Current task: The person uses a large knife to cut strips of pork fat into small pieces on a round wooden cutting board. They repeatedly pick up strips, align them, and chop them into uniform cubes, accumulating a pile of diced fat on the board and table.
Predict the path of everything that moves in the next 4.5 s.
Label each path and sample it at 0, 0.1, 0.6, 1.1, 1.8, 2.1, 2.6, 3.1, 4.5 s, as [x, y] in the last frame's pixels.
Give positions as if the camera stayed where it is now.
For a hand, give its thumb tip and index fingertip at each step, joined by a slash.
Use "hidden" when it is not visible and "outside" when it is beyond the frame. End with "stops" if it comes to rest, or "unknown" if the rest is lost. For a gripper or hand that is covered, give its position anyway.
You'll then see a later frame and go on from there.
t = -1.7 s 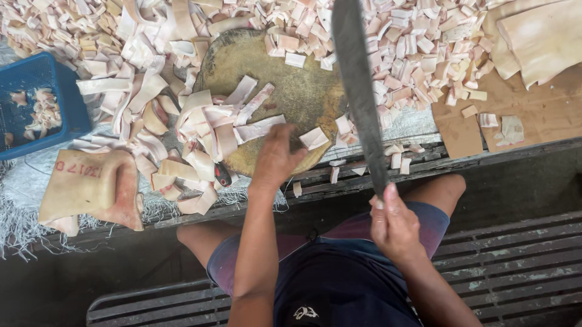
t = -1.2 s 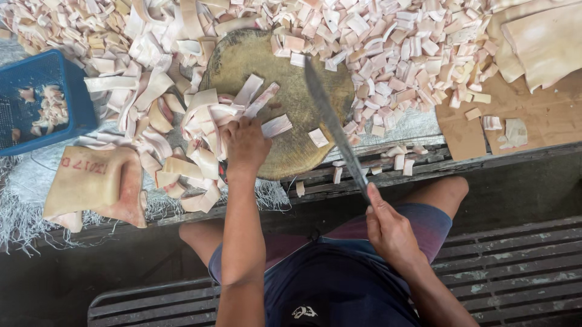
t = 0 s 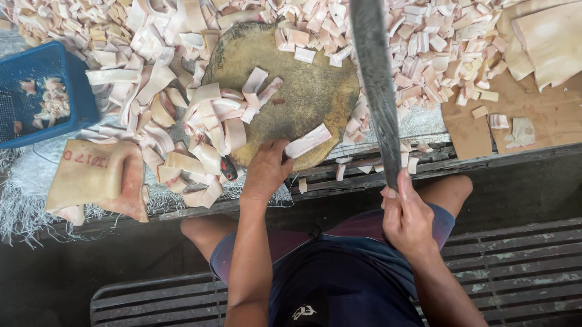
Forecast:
large machete knife: [384, 114] [367, 113] [383, 113] [368, 113] [340, 140] [350, 138] [399, 135] [377, 143] [349, 134]
flat pork fat strip: [307, 141] [308, 140] [317, 137] [317, 138] [320, 139] [320, 139] hidden hidden hidden
curved pork fat strip: [252, 87] [252, 87] [252, 87] [252, 87] [252, 87] [252, 87] [269, 81] [320, 133] [308, 145]
left hand: [290, 160]/[285, 144] [291, 157]/[288, 142] [305, 152]/[302, 140] [309, 150]/[305, 138] [283, 146]/[276, 126] [272, 124]/[253, 102] [269, 98]/[263, 93] [307, 139]/[309, 125] [301, 156]/[297, 140]
right hand: [389, 193]/[401, 170] [378, 195]/[389, 171] [388, 193]/[398, 171] [384, 195]/[394, 170] [364, 200]/[364, 175] [372, 203]/[376, 175] [405, 186]/[412, 161] [390, 192]/[395, 165] [376, 197]/[379, 170]

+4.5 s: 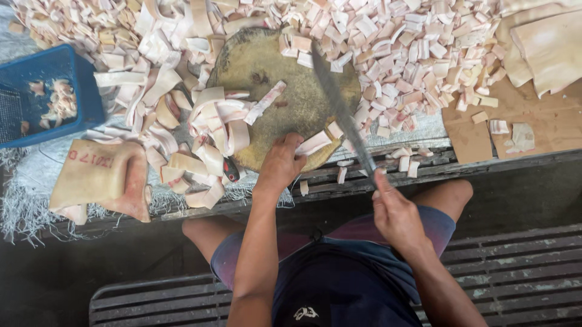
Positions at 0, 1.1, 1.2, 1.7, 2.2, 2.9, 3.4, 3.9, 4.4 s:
large machete knife: [352, 134] [343, 146] [345, 143] [381, 142] [381, 135] [345, 149] [339, 151] [331, 152] [333, 167]
narrow pork fat strip: [265, 102] [265, 102] [267, 95] [276, 100] [327, 135] [310, 143] [319, 138] stops
left hand: [304, 156]/[300, 140] [268, 140]/[263, 118] [267, 131]/[263, 107] [269, 110]/[266, 103] [325, 139]/[322, 133] [294, 156]/[295, 141] [306, 150]/[305, 133] [300, 154]/[292, 132] [250, 138]/[232, 121]
right hand: [378, 197]/[381, 171] [367, 205]/[370, 177] [370, 210]/[373, 181] [392, 188]/[397, 161] [390, 187]/[396, 161] [368, 199]/[369, 171] [364, 202]/[360, 173] [364, 204]/[363, 177] [368, 212]/[368, 185]

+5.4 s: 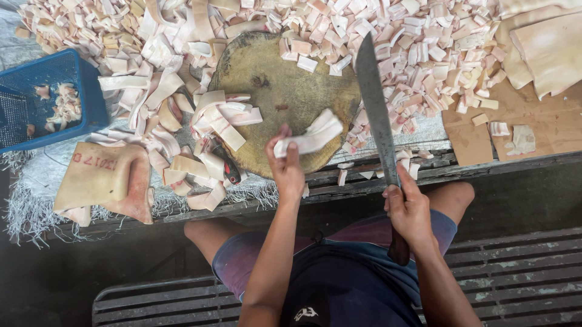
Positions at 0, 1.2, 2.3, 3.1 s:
large machete knife: [382, 138] [394, 117] [363, 117] [325, 154]
left hand: [294, 143]/[283, 133] [299, 163]/[294, 146] [314, 160]/[305, 140] [302, 163]/[296, 148]
right hand: [392, 189]/[397, 163] [392, 193]/[408, 175] [384, 201]/[391, 176] [355, 204]/[350, 176]

